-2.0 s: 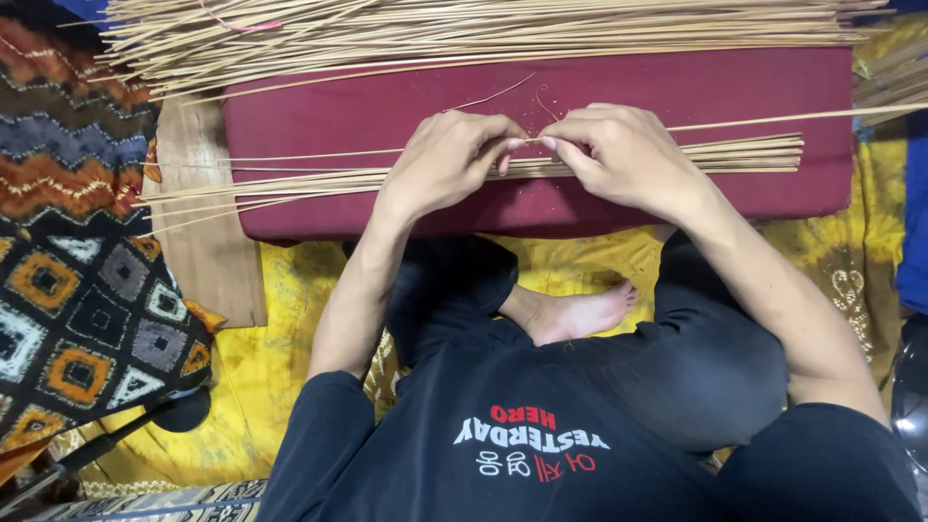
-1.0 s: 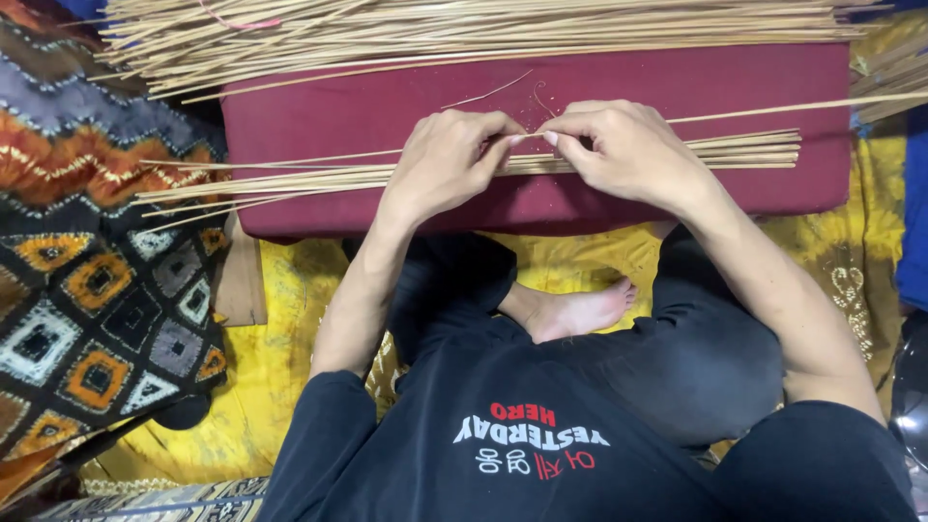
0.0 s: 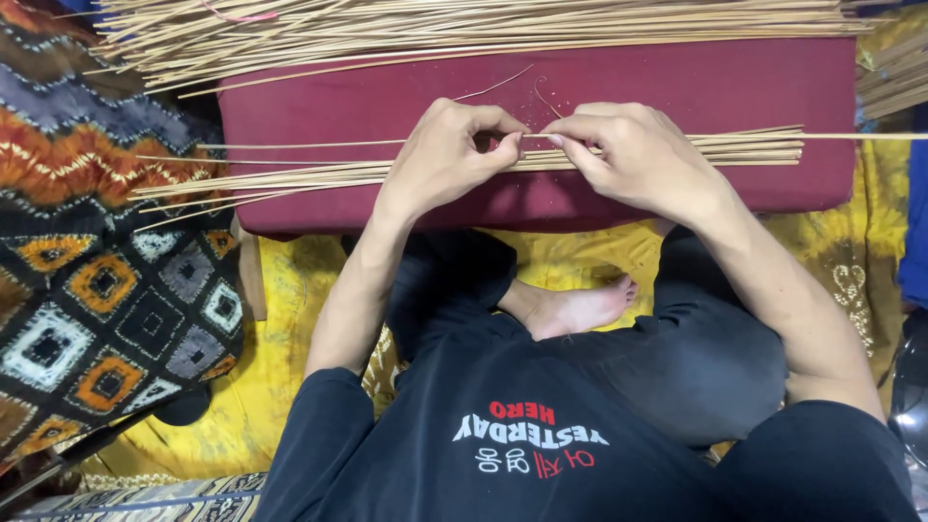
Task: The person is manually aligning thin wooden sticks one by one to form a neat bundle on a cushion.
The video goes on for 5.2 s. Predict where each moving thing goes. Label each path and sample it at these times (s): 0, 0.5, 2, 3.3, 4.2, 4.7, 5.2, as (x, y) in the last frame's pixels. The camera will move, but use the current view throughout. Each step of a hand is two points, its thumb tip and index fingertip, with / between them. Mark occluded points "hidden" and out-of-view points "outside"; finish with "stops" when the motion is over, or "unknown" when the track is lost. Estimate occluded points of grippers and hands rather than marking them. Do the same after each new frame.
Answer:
thin wooden stick: (594, 136) (597, 132) (606, 127) stops
left hand: (514, 144)/(524, 145) (502, 140)/(512, 128) (517, 132)/(507, 129) (504, 119)/(490, 119) (493, 123)/(500, 117) (492, 124)/(497, 116) (500, 131)/(491, 131)
right hand: (562, 144)/(551, 147) (559, 137)/(549, 130) (564, 134)/(550, 122) (564, 139)/(535, 114) stops

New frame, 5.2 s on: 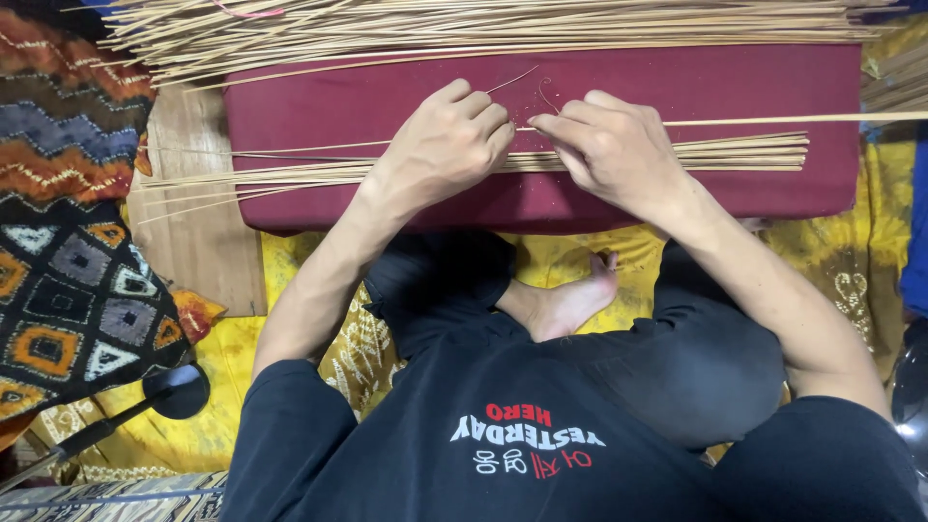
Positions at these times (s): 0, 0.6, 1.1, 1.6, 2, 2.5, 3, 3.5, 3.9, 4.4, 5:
thin wooden stick: (612, 126) (609, 122) (607, 121) (606, 117) (605, 114) (606, 111) (607, 111) (602, 119) (610, 100) (604, 108) (581, 116)
left hand: (502, 131)/(493, 132) (496, 115)/(492, 111) (495, 96)/(472, 108) (498, 127)/(506, 136) (495, 127)/(499, 137) (494, 130)/(500, 135) (498, 126)/(499, 134) (505, 124)/(486, 136) (494, 123)/(500, 128) (502, 122)/(488, 129) (510, 131)/(519, 125)
right hand: (565, 136)/(539, 117) (564, 137)/(535, 114) (565, 132)/(536, 116) (562, 129)/(533, 110) (563, 125)/(532, 109) (562, 121)/(533, 105) (558, 120)/(532, 104) (560, 129)/(529, 107) (570, 117)/(547, 96) (558, 115)/(538, 100) (546, 129)/(527, 115)

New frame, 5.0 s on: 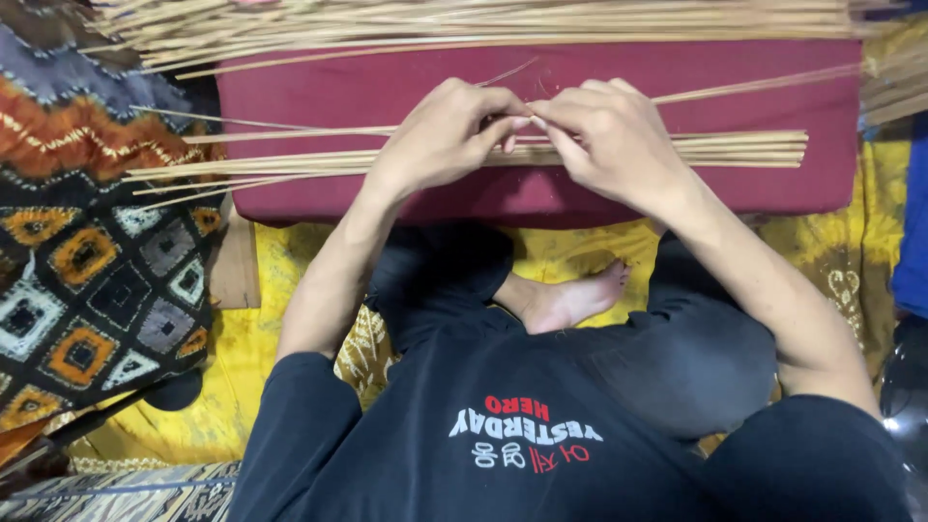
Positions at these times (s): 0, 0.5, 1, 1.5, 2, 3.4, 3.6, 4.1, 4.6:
thin wooden stick: (587, 112) (566, 100) (561, 99) (599, 125) (630, 115) (703, 149) (753, 169) (809, 206) (725, 147)
left hand: (515, 126)/(524, 120) (496, 116)/(501, 118) (492, 104)/(497, 105) (498, 132)/(507, 132) (479, 107)/(480, 106) (482, 143)/(490, 151) (454, 142)/(470, 146) (414, 126)/(423, 61) (435, 113)/(461, 107)
right hand: (551, 124)/(533, 110) (573, 107)/(555, 89) (579, 108)/(562, 93) (552, 132)/(537, 124) (579, 114)/(570, 101) (537, 146)/(538, 160) (535, 153)/(543, 171) (507, 136)/(512, 150) (510, 137)/(514, 149)

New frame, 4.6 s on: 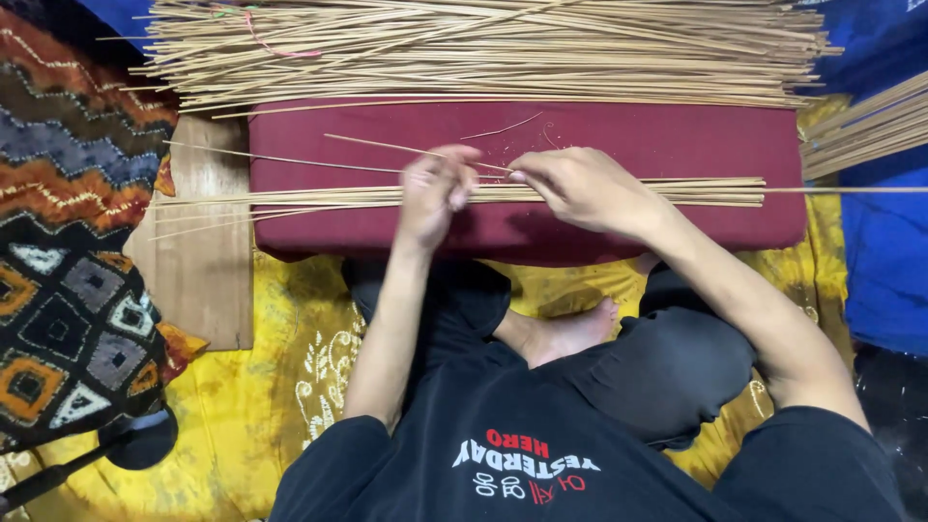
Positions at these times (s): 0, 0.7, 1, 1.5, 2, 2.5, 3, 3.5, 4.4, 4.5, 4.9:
thin wooden stick: (710, 188) (589, 165) (523, 149) (508, 157) (403, 154) (335, 158) (306, 181) (264, 152) (250, 163) (249, 166) (266, 142)
left hand: (450, 156)/(472, 152) (457, 147)/(476, 143) (468, 143)/(484, 136) (492, 155)/(510, 147) (499, 142)/(517, 137) (502, 150)/(521, 143) (521, 158)/(538, 149) (518, 142)/(534, 131) (522, 145)/(543, 138) (519, 143)/(543, 137) (528, 176)/(555, 156)
right hand: (522, 177)/(524, 188) (541, 168)/(535, 176) (558, 155)/(546, 165) (553, 161)/(547, 173) (572, 150)/(561, 158) (562, 159)/(548, 166) (556, 162)/(552, 174) (580, 150)/(571, 164) (609, 138)/(606, 165) (622, 117)/(620, 147) (594, 144)/(578, 147)

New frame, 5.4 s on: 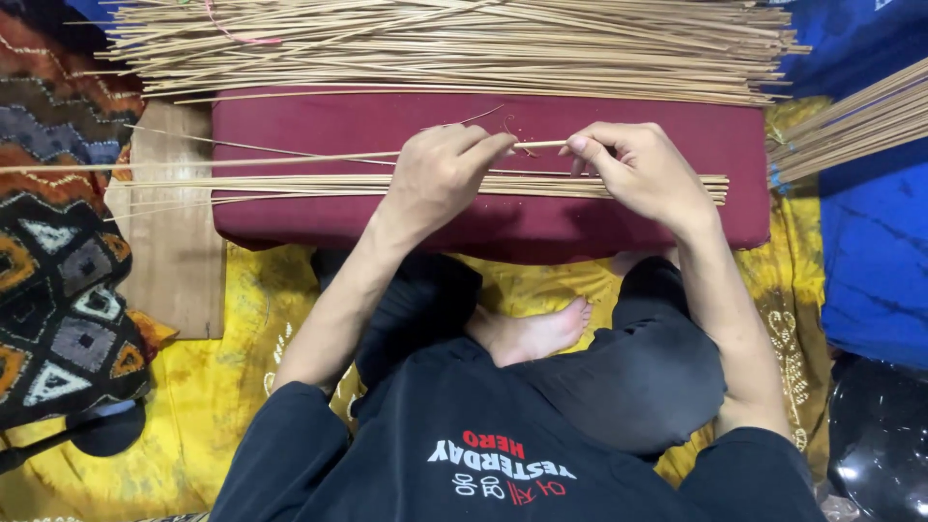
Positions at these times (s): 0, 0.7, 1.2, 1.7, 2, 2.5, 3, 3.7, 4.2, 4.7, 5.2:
thin wooden stick: (239, 162) (279, 161) (324, 162) (315, 146) (314, 142) (334, 154) (371, 157) (418, 160) (454, 172) (444, 172) (404, 158)
left hand: (499, 141)/(510, 142) (505, 156)/(510, 152) (503, 161)/(512, 159) (516, 168)/(510, 172) (508, 168)/(502, 168) (493, 161)/(495, 160) (499, 165)/(501, 164) (496, 163)/(496, 164) (489, 172)/(487, 175) (467, 173)/(461, 176) (434, 160)/(442, 153)
right hand: (581, 145)/(571, 172) (581, 159)/(555, 154) (559, 159)/(545, 151) (559, 179)/(571, 199) (558, 178)/(569, 200) (570, 168)/(547, 167) (545, 176)/(532, 164) (550, 174)/(540, 171) (550, 176)/(556, 193) (558, 175)/(560, 184) (582, 171)/(568, 152)

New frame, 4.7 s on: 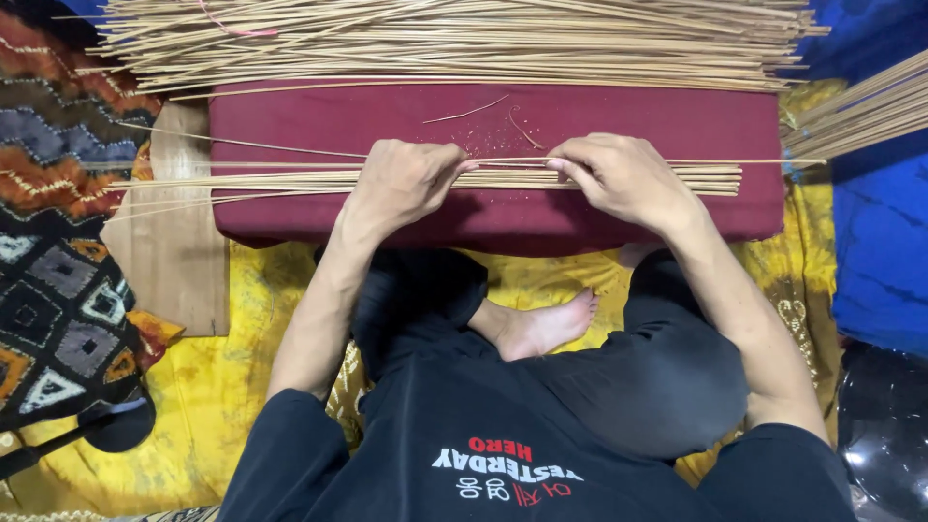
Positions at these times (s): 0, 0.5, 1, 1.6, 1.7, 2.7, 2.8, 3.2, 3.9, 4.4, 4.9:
thin wooden stick: (442, 162) (401, 150) (402, 169) hidden hidden hidden hidden hidden hidden hidden hidden
thin wooden stick: hidden hidden hidden hidden hidden outside (503, 3) (442, 19) (374, 132) (315, 144) (314, 167)
left hand: (465, 163)/(459, 166) (431, 151)/(440, 143) (440, 177)/(432, 166) (436, 191)/(425, 180) (436, 190)/(424, 181) (481, 3)/outside (481, 11)/outside (489, 21)/(496, 3) (496, 124)/(494, 121) (511, 137)/(513, 143) (519, 148)/(520, 148)
right hand: (560, 164)/(561, 173) (584, 159)/(570, 140) (569, 178)/(571, 167) (576, 187)/(576, 176) (576, 189)/(576, 173) outside outside (582, 4)/outside (578, 127)/(559, 120) (563, 143)/(550, 142) (569, 149)/(563, 146)

